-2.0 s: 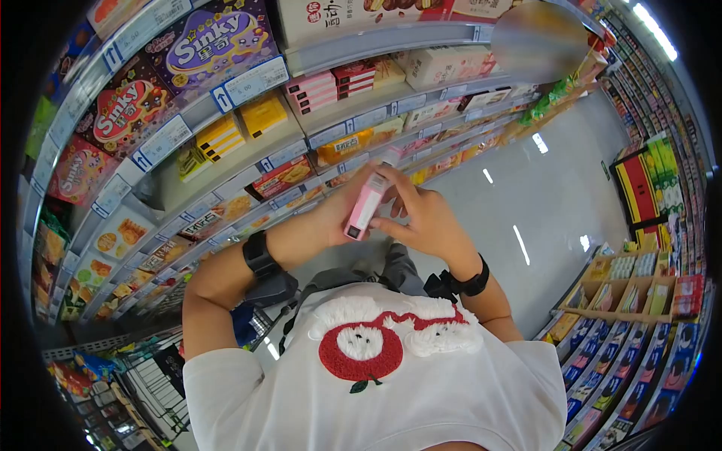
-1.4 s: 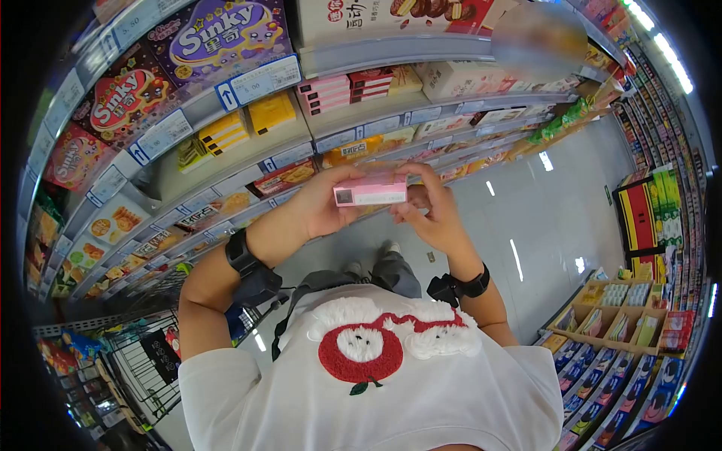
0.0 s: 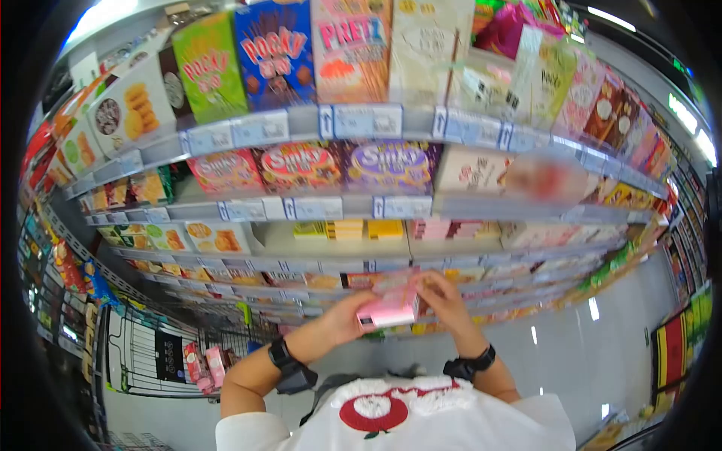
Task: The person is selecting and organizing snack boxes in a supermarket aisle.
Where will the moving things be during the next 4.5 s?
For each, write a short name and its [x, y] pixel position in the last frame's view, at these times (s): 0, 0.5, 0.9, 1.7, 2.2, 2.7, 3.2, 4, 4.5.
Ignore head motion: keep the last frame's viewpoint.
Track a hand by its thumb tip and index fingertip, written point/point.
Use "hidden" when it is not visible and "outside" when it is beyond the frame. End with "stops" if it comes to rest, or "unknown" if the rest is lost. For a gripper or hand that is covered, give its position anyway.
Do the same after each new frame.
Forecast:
pink biscuit stick box: [390, 301] [409, 298] [419, 293] [439, 287] [445, 286] [446, 275] [439, 287] [462, 292] [468, 300]
left hand: [375, 296]/[388, 292] [395, 282]/[407, 288] [405, 278]/[419, 285] [431, 272]/[439, 282] [436, 271]/[446, 283] [426, 260]/[445, 280] [430, 253]/[472, 284] [455, 259]/[494, 288] [459, 266]/[498, 301]
right hand: [417, 289]/[411, 283] [440, 289]/[432, 282] [453, 277]/[443, 276] [478, 277]/[465, 281] [481, 275]/[468, 279] [471, 273]/[482, 259] [460, 281]/[467, 251] [495, 280]/[497, 264] [500, 292]/[506, 271]

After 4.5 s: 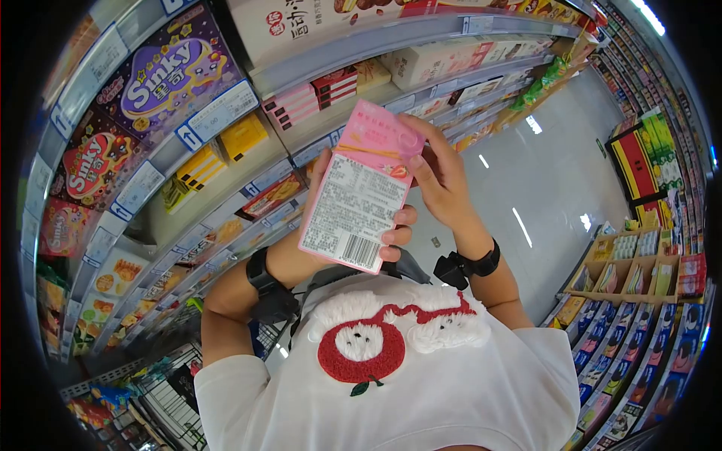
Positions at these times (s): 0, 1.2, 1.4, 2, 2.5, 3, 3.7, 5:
pink biscuit stick box: [363, 187] [304, 217] [273, 203] [282, 192] [279, 204] [286, 206] [348, 177] [325, 129]
left hand: [328, 146]/[409, 172] [263, 186]/[338, 197] [226, 186]/[300, 176] [248, 167]/[297, 179] [251, 180]/[288, 186] [252, 182]/[304, 186] [307, 153]/[376, 148] [308, 152]/[293, 115]
right hand: [407, 156]/[404, 123] [338, 171]/[332, 136] [343, 200]/[338, 186] [338, 225]/[330, 225] [332, 236]/[326, 237] [341, 234]/[337, 230] [412, 208]/[403, 202] [338, 127]/[326, 103]

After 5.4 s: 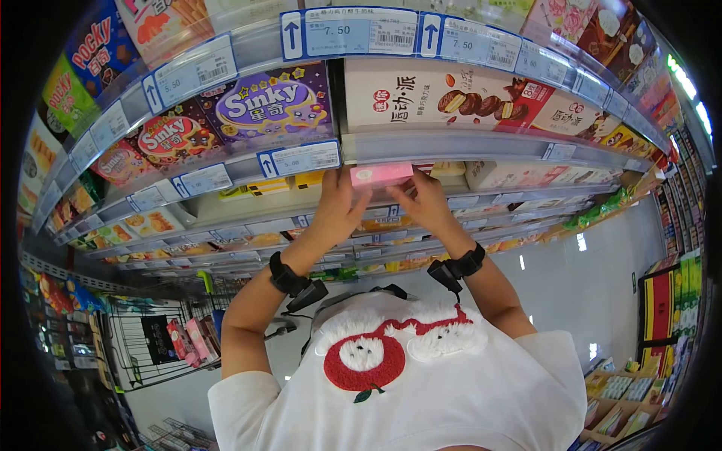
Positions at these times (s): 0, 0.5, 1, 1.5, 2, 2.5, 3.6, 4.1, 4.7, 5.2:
pink biscuit stick box: [381, 180] [383, 181] [375, 183] [370, 183] [372, 180] [370, 171] stops
left hand: [366, 195]/[355, 161] [369, 183]/[355, 150] [363, 184]/[353, 157] [357, 184]/[346, 160] [355, 188]/[341, 155] [380, 262]/[372, 230] outside/[190, 445] [172, 395]/[166, 389] [196, 340]/[196, 336] [198, 340]/[199, 341]
right hand: [390, 190]/[398, 171] [393, 179]/[405, 153] [388, 177]/[399, 167] [386, 179]/[398, 168] [389, 182]/[400, 167] [418, 253]/[423, 235] [217, 448]/[213, 447] [183, 355]/[185, 356] [204, 342]/[210, 345] [206, 340]/[214, 339]

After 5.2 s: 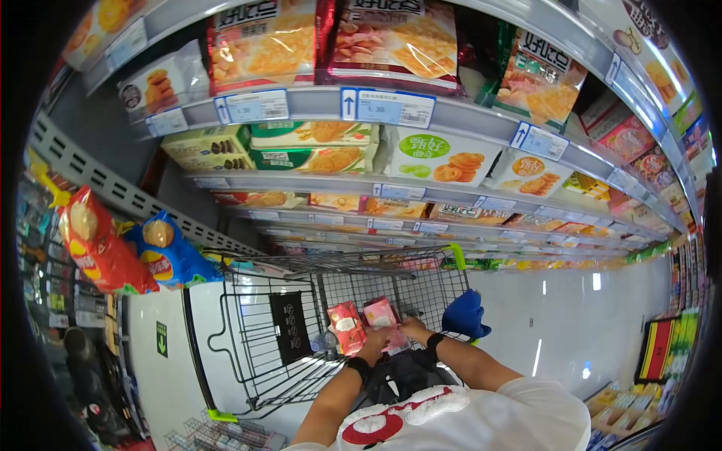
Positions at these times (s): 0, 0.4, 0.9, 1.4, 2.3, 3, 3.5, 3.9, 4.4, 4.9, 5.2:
pink biscuit stick box: [384, 322] [384, 321] [405, 314] [555, 380] [592, 441] [613, 390] [629, 345] [637, 315] [651, 259] [645, 232] [647, 223]
left hand: [389, 328]/[373, 329] [385, 329]/[386, 332] [390, 320]/[391, 321] [521, 394]/[528, 370] [597, 427]/[594, 430] [615, 376]/[613, 377] [623, 331]/[625, 334] [614, 320]/[621, 300] [634, 252]/[640, 236] [637, 229]/[637, 215] [636, 225]/[634, 210]
right hand: [395, 327]/[401, 325] [393, 330]/[399, 329] [413, 325]/[421, 312] [555, 394]/[560, 376] [598, 438]/[596, 424] [616, 385]/[610, 375] [631, 340]/[622, 332] [626, 327]/[635, 308] [643, 261]/[654, 245] [638, 230]/[643, 217] [641, 226]/[645, 215]

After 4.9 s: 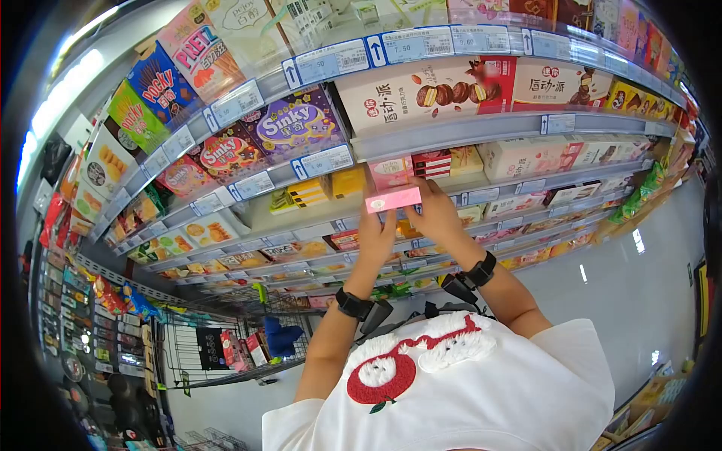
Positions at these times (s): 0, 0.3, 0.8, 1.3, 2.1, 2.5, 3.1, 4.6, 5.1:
pink biscuit stick box: [394, 204] [390, 188] [392, 179] [391, 178] [393, 181] [396, 184] [408, 169] stops
left hand: [392, 206]/[377, 187] [392, 200]/[372, 182] [409, 202]/[367, 180] [402, 199]/[372, 173] [398, 199]/[371, 173] [391, 201]/[366, 172] [274, 292]/[268, 279] [247, 348]/[245, 345] [256, 354]/[256, 357]
right hand: [409, 203]/[413, 177] [407, 194]/[420, 169] [412, 190]/[424, 160] [415, 189]/[421, 161] [413, 190]/[418, 168] [414, 190]/[418, 170] [292, 278]/[285, 275] [255, 336]/[264, 339] [258, 347]/[268, 351]

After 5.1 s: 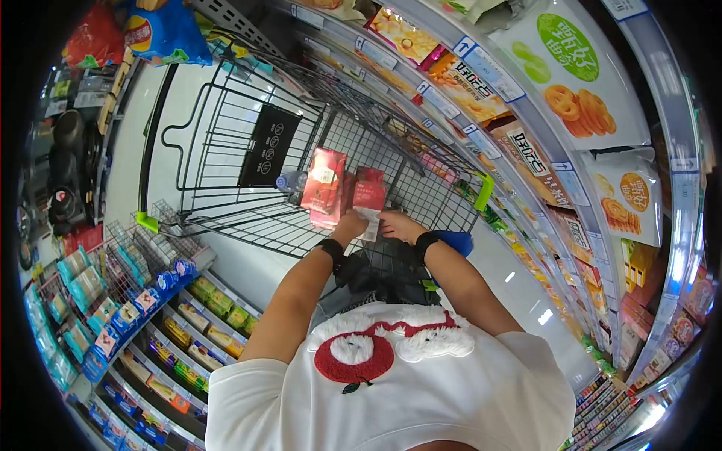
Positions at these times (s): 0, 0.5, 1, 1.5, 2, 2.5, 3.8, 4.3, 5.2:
red biscuit stick box: [367, 203] [386, 209] [470, 306] [512, 380] [519, 398] [515, 412] [507, 418] [505, 417] [493, 428]
left hand: [367, 222]/[351, 213] [393, 235]/[368, 210] [466, 321]/[480, 311] [500, 391]/[524, 384] [511, 411]/[530, 415] [498, 422]/[522, 425] [488, 422]/[514, 431] [486, 419]/[511, 435] [473, 433]/[502, 445]
right hand: [378, 215]/[378, 218] [390, 218]/[392, 221] [487, 307]/[481, 302] [537, 372]/[518, 361] [544, 379]/[531, 383] [539, 398]/[529, 401] [532, 406]/[518, 410] [530, 404]/[510, 406] [525, 410]/[504, 423]

